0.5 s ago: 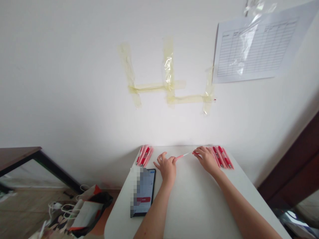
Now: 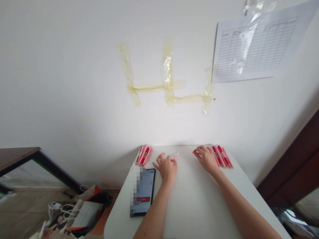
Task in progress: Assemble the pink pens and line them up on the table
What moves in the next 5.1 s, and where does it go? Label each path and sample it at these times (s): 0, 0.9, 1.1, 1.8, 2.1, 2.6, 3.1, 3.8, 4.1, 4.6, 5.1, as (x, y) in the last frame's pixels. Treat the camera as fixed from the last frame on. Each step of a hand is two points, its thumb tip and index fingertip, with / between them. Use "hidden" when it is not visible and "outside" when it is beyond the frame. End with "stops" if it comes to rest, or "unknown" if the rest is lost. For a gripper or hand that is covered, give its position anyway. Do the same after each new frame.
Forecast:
pink pen front barrel: (195, 153) (193, 155) (191, 158) (186, 162) (186, 162) (188, 160) (190, 159) (189, 160) (186, 162) (189, 160) (191, 159)
left hand: (173, 161)/(173, 161) (177, 162)/(176, 160) (180, 164)/(181, 162) (183, 165)/(183, 165) (184, 166)/(184, 164) (182, 164)/(182, 165) (181, 162)/(180, 165) (182, 164)/(182, 162) (185, 165)/(184, 164) stops
right hand: (196, 153)/(193, 153) (194, 155)/(192, 156) (191, 158)/(189, 159) (188, 161)/(185, 163) (188, 161)/(185, 162) (192, 159)/(188, 159) (192, 158)/(189, 159) (190, 159)/(187, 160) (188, 162)/(184, 163) (191, 159)/(188, 160) (192, 158)/(190, 158)

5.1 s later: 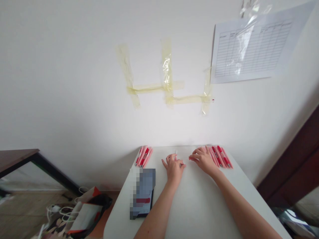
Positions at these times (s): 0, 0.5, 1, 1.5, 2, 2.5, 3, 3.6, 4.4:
white pen refill: (176, 153) (176, 153) (176, 153) (176, 153) (176, 153) (177, 153) (177, 153) (186, 156) (186, 154)
left hand: (184, 167)/(184, 166) (184, 167)/(184, 166) (176, 161)/(177, 160) (174, 159)/(173, 160) (175, 159)/(174, 161) (176, 160)/(175, 164) (174, 159)/(174, 163) (176, 161)/(177, 161) (172, 161)/(174, 159)
right hand: (192, 158)/(189, 159) (192, 158)/(190, 161) (190, 162)/(188, 166) (190, 161)/(187, 165) (191, 162)/(188, 164) (191, 161)/(187, 164) (191, 161)/(186, 163) (191, 156)/(187, 152) (195, 152)/(193, 153)

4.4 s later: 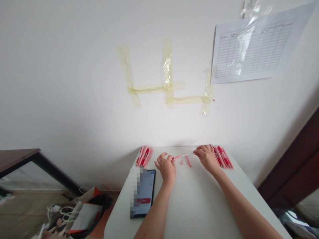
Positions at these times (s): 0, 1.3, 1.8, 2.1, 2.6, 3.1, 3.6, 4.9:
white pen refill: (186, 155) (187, 155) (186, 157) (186, 156) (186, 157) (184, 160) (180, 157) (179, 160)
left hand: (172, 161)/(174, 159) (171, 159)/(169, 161) (173, 159)/(171, 160) (172, 159)/(171, 160) (172, 159)/(171, 160) (181, 164)/(181, 163) (177, 163)/(177, 165) (169, 160)/(169, 156)
right hand: (196, 153)/(193, 153) (196, 153)/(194, 153) (195, 153)/(193, 154) (195, 153)/(193, 154) (195, 153)/(193, 154) (191, 156)/(189, 156) (194, 156)/(190, 150) (193, 161)/(188, 156)

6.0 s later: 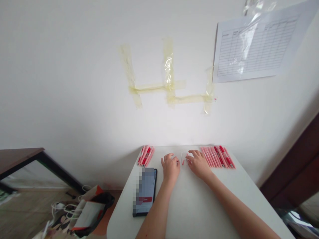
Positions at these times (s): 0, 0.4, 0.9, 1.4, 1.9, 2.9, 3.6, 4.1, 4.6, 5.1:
white pen refill: (181, 159) (182, 159) (182, 159) (182, 158) (182, 158) (189, 160) (181, 156) stops
left hand: (178, 162)/(179, 162) (181, 163)/(180, 166) (182, 162)/(180, 166) (182, 162)/(180, 165) (181, 161)/(180, 164) (185, 164)/(185, 162) (180, 160)/(181, 158) unknown
right hand: (189, 160)/(186, 158) (190, 161)/(185, 159) (189, 161)/(186, 160) (188, 160)/(187, 162) (189, 158)/(187, 160) (192, 152)/(191, 154) (194, 152)/(193, 152) (192, 157)/(190, 158) stops

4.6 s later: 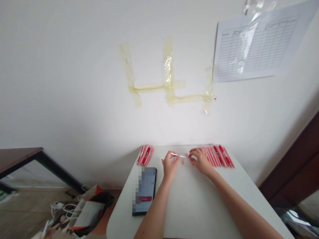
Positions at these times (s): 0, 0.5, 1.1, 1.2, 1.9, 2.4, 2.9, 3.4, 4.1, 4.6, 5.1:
pink pen rear barrel: hidden hidden hidden hidden (175, 159) (183, 161) (185, 160) (183, 159) (180, 158) stops
white pen refill: (180, 156) (179, 156) (179, 156) (179, 156) (192, 147) (196, 145) (195, 147) (190, 150) (185, 152) (185, 152) (184, 150)
right hand: (190, 157)/(189, 158) (190, 157)/(188, 158) (187, 159)/(185, 159) (187, 159)/(184, 159) (193, 155)/(192, 154) (192, 153)/(199, 138) (191, 153)/(198, 139) (191, 152)/(195, 142) (190, 154)/(188, 148) (190, 155)/(187, 148) (191, 155)/(188, 144)

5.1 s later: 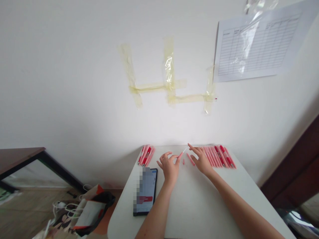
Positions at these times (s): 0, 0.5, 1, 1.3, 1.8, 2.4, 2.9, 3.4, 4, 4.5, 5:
white pen refill: (185, 150) (184, 150) (176, 153) stops
left hand: (178, 159)/(179, 158) (177, 159)/(178, 158) (172, 160)/(173, 162) (173, 160)/(172, 162) (176, 162)/(175, 159) (183, 163)/(183, 163) stops
right hand: (192, 156)/(189, 144) (193, 155)/(190, 143) (188, 161)/(188, 162) (190, 162)/(185, 164) (190, 162)/(185, 163) (191, 157)/(188, 157) stops

